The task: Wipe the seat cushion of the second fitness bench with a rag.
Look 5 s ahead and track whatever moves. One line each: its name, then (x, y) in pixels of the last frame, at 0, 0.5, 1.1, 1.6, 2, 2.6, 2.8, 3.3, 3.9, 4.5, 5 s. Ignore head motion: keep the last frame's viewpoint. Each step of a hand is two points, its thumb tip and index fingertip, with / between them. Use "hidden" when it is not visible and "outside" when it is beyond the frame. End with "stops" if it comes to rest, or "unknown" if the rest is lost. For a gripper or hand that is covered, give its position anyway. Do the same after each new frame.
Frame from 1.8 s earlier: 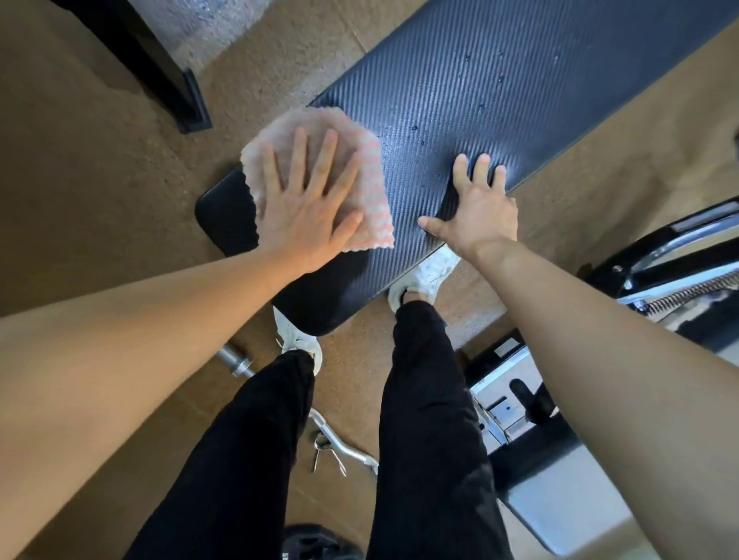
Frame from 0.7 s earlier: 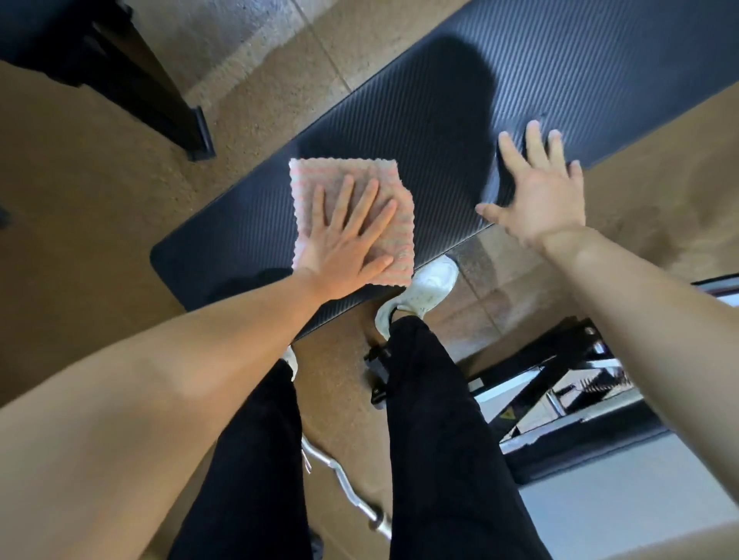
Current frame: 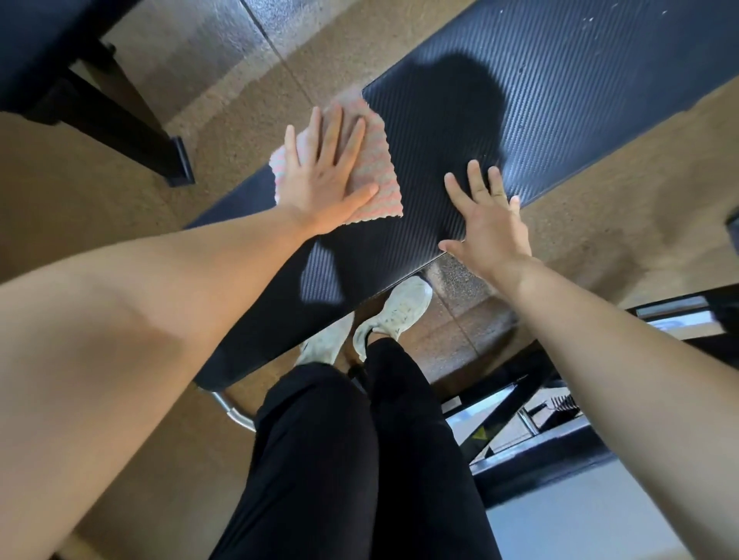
pink and white striped rag: (341, 162) (376, 217) (414, 112) (483, 155) (511, 29) (595, 68) outside (681, 46) outside outside outside
left hand: (371, 180)/(353, 121) (404, 262)/(417, 206) (452, 139)/(445, 79) (519, 194)/(528, 145) (553, 28)/outside (627, 111)/(633, 52) outside (704, 108)/(737, 46) outside outside outside
right hand: (444, 242)/(454, 171) (448, 241)/(456, 172) (531, 184)/(541, 153) (613, 126)/(652, 86) (626, 138)/(645, 88) outside outside outside outside outside outside

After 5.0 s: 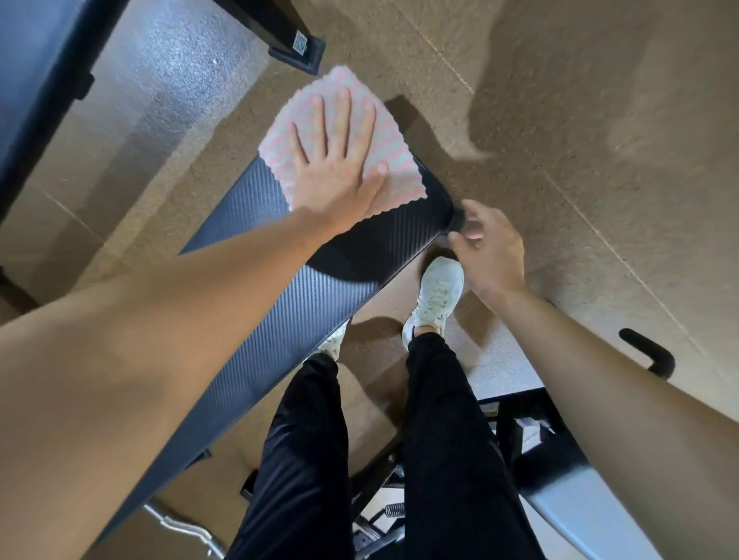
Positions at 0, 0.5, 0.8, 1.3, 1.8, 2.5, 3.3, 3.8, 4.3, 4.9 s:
pink and white striped rag: (341, 144) (405, 200) (393, 213) (478, 193) (421, 154) (305, 86) (202, 208) (133, 294) (98, 345) (53, 401)
left hand: (377, 161)/(360, 107) (414, 235)/(424, 178) (359, 261)/(331, 208) (366, 268)/(332, 203) (366, 263)/(330, 199) (298, 271)/(233, 249) (218, 313)/(184, 291) (147, 388)/(103, 396) (137, 405)/(88, 414) (87, 467)/(67, 448)
right hand: (453, 233)/(462, 202) (455, 235)/(469, 192) (402, 244)/(394, 184) (502, 183)/(492, 182) (416, 180)/(412, 163) (323, 151)/(310, 79) (220, 261)/(198, 215) (152, 334)/(139, 300) (121, 377)/(105, 348) (81, 431)/(58, 402)

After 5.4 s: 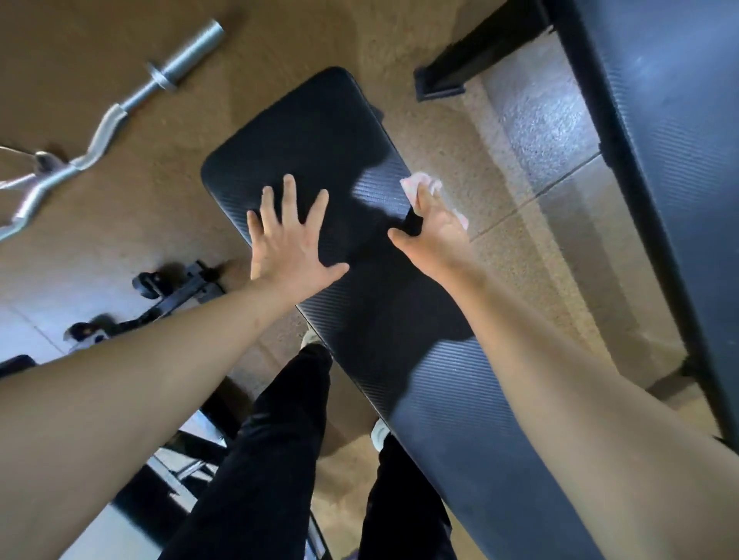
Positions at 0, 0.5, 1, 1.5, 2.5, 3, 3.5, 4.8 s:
pink and white striped rag: (430, 195) (326, 64) (311, 66) (246, 106) (282, 302) (345, 376) (394, 434) (423, 468)
left hand: (348, 264)/(317, 187) (306, 230)/(293, 196) (294, 99)/(297, 59) (244, 124)/(242, 127) (294, 294)/(291, 299) (346, 370)/(345, 370) (385, 418)/(390, 423) (430, 483)/(427, 445)
right hand: (392, 227)/(418, 179) (314, 127)/(310, 67) (314, 120)/(300, 59) (319, 208)/(322, 132) (395, 355)/(407, 310) (434, 416)/(452, 374) (465, 466)/(485, 423) (438, 482)/(425, 466)

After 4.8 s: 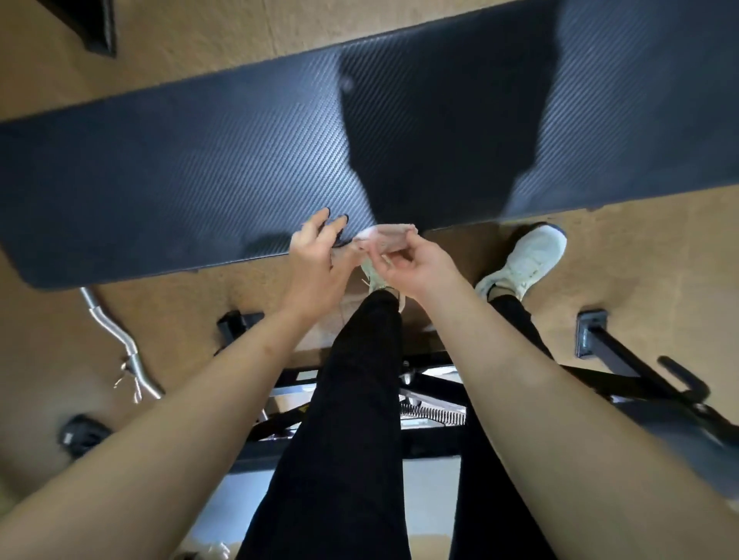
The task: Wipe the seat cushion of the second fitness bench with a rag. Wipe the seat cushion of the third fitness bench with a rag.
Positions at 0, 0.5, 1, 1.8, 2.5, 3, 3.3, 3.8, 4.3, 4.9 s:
pink and white striped rag: (385, 239) (510, 226) (670, 210) outside hidden hidden hidden hidden hidden outside
left hand: (357, 243)/(340, 223) (404, 259)/(370, 218) (593, 220)/(580, 165) (678, 207)/(655, 162) unknown

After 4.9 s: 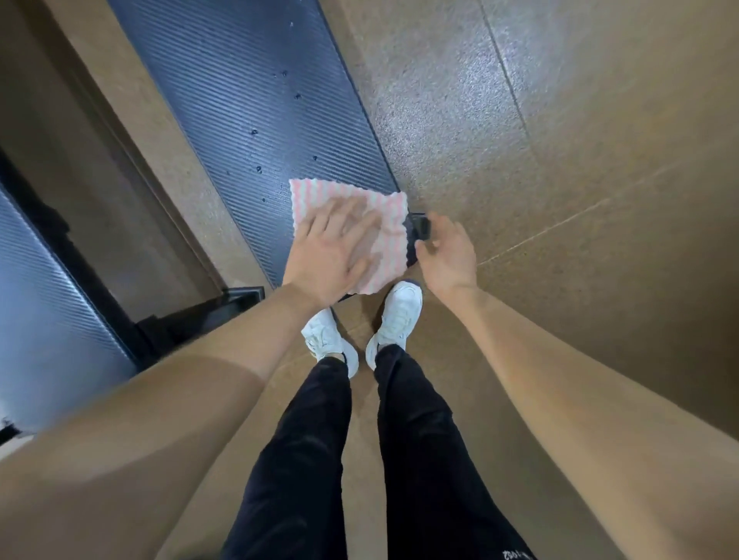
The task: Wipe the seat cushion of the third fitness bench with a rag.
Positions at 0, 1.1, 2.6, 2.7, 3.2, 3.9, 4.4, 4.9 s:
pink and white striped rag: (350, 231) (291, 231) (317, 155) (325, 153) (195, 93) (272, 15) outside outside
left hand: (369, 255)/(370, 214) (320, 229)/(286, 196) (367, 127)/(320, 101) (375, 125)/(330, 95) (205, 56)/(158, 48) (320, 8)/outside outside outside
right hand: (421, 243)/(427, 218) (400, 228)/(403, 194) (340, 76)/(304, 12) (341, 75)/(305, 13) (348, 55)/(302, 13) outside outside outside

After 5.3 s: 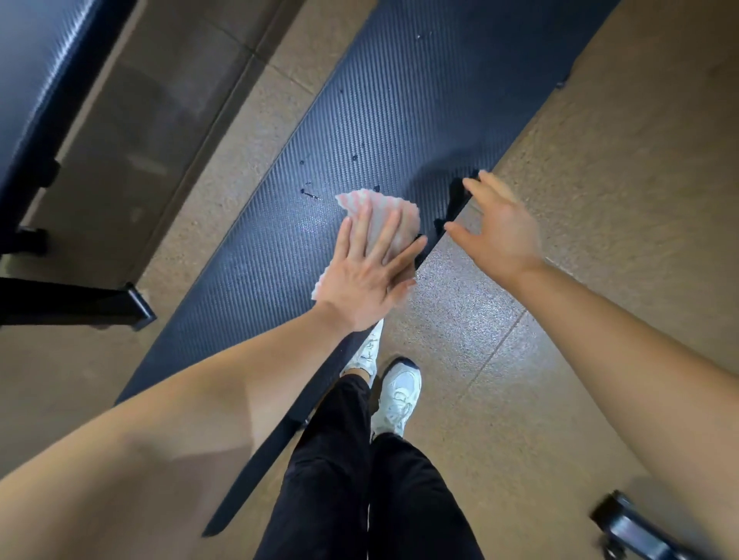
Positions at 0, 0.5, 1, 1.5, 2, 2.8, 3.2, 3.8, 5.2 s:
pink and white striped rag: (375, 237) (335, 141) (420, 198) (387, 73) (479, 110) outside (538, 31) outside outside
left hand: (413, 281)/(419, 235) (350, 155)/(319, 107) (447, 246)/(460, 202) (403, 85)/(387, 37) (517, 143)/(520, 96) outside (562, 79)/(574, 28) outside outside
right hand: (448, 222)/(468, 179) (436, 213)/(472, 142) (485, 198)/(492, 147) (516, 110)/(563, 46) (530, 112)/(553, 47) (568, 102)/(555, 50) outside outside outside

